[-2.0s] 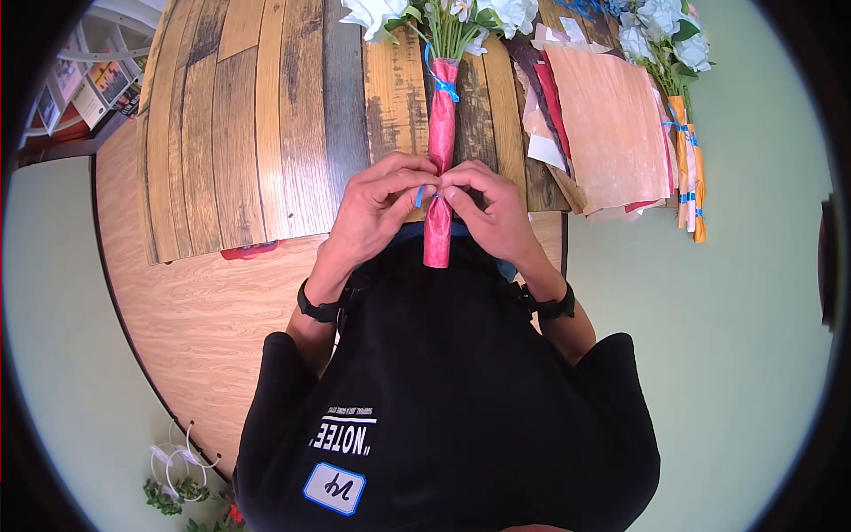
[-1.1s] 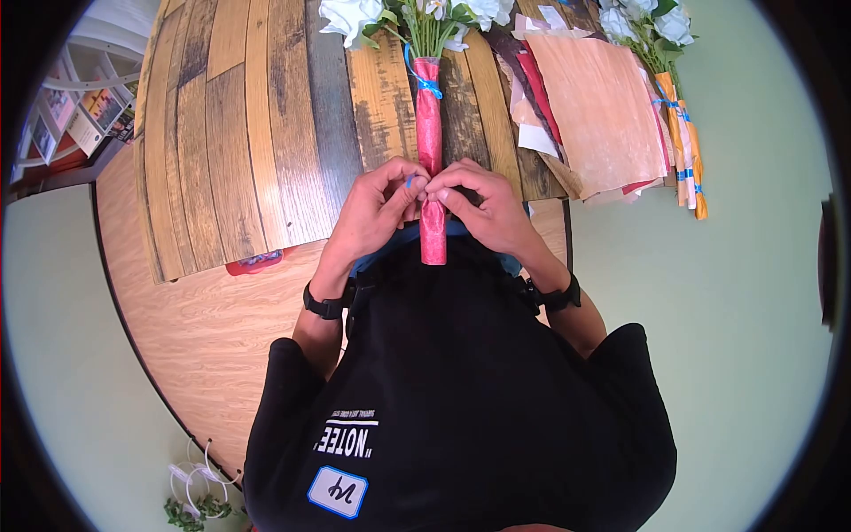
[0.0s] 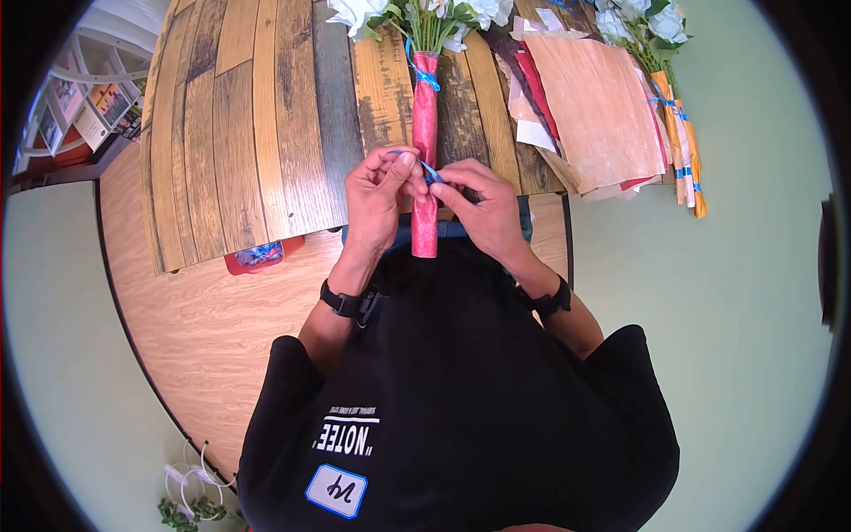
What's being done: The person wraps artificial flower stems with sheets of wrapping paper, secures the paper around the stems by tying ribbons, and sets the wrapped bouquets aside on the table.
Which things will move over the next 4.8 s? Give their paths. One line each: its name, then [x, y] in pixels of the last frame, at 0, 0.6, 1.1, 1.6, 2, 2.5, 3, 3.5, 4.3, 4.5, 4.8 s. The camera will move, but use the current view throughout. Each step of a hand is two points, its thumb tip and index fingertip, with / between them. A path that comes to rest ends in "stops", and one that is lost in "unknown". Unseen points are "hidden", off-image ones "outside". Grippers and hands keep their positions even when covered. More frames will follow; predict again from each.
blue ribbon: [429, 173] [433, 176] [427, 184] [446, 177] [447, 182] [442, 180] [449, 179] [437, 178] [438, 169] stops
left hand: [406, 156]/[417, 153] [404, 157]/[415, 153] [418, 181]/[421, 175] [443, 183]/[444, 175] [420, 184]/[432, 164] [419, 188]/[422, 171] [426, 188]/[424, 183] [424, 184]/[422, 185] [432, 181]/[429, 184] stops
right hand: [437, 192]/[437, 177] [446, 174]/[438, 165] [440, 173]/[436, 161] [431, 187]/[431, 177] [436, 182]/[430, 178] [436, 180]/[429, 178] [438, 178]/[433, 176] [441, 169]/[433, 171] [442, 185]/[439, 168] stops

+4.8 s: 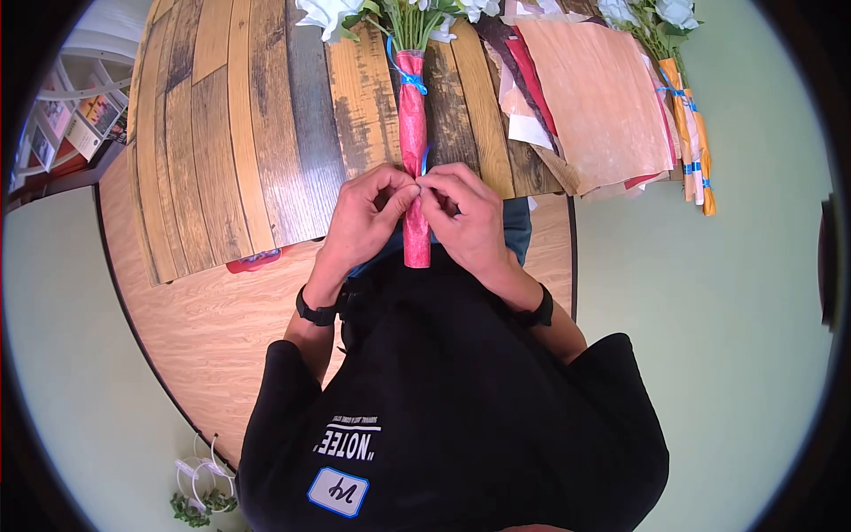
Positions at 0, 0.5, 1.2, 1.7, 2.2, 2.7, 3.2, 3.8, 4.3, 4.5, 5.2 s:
blue ribbon: [423, 173] [421, 173] [423, 174] [421, 189] [420, 190] [427, 176] [428, 178] [425, 175] [421, 193] stops
right hand: [426, 194]/[425, 179] [427, 192]/[427, 180] [429, 189]/[430, 180] [431, 193]/[432, 182] [430, 189]/[433, 180] [421, 197]/[432, 184] [423, 198]/[431, 192] stops

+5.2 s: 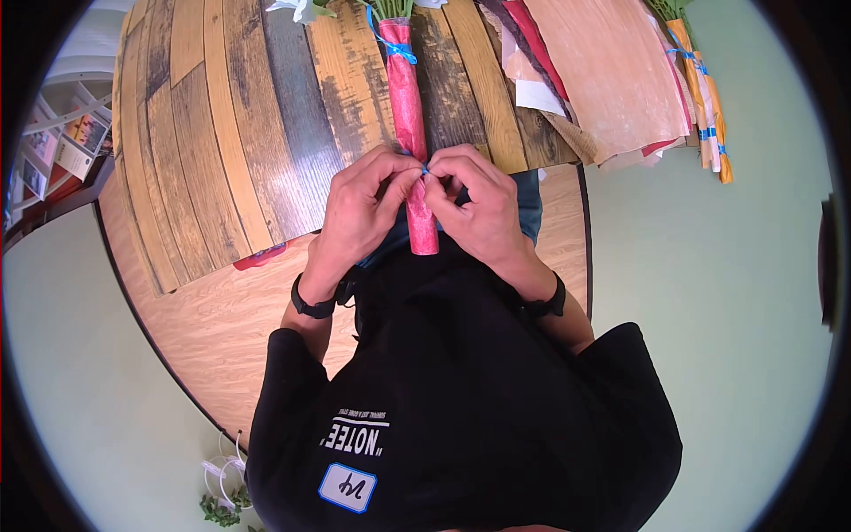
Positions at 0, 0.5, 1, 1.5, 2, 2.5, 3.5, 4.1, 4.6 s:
white flower bouquet in red paper: [402, 74] [402, 74] [401, 73] [396, 73] [370, 60] [318, 60] [318, 75] [417, 58] [625, 130]
blue ribbon: [424, 172] [416, 169] [416, 168] [406, 170] [432, 188] [435, 207] [482, 217] [541, 258] [583, 289]
left hand: [414, 175]/[413, 166] [395, 166]/[389, 164] [387, 162]/[378, 162] [400, 49]/[404, 52] [383, 27]/[397, 26] [330, 24]/[353, 52] [353, 63]/[390, 80] [472, 90]/[486, 116] [649, 182]/[633, 144]
right hand: [431, 181]/[440, 173] [437, 180]/[445, 175] [438, 180]/[447, 174] [418, 160]/[430, 129] [405, 215]/[401, 207] [410, 205]/[433, 204] [468, 227]/[447, 191] [496, 232]/[482, 204] [577, 227]/[584, 227]

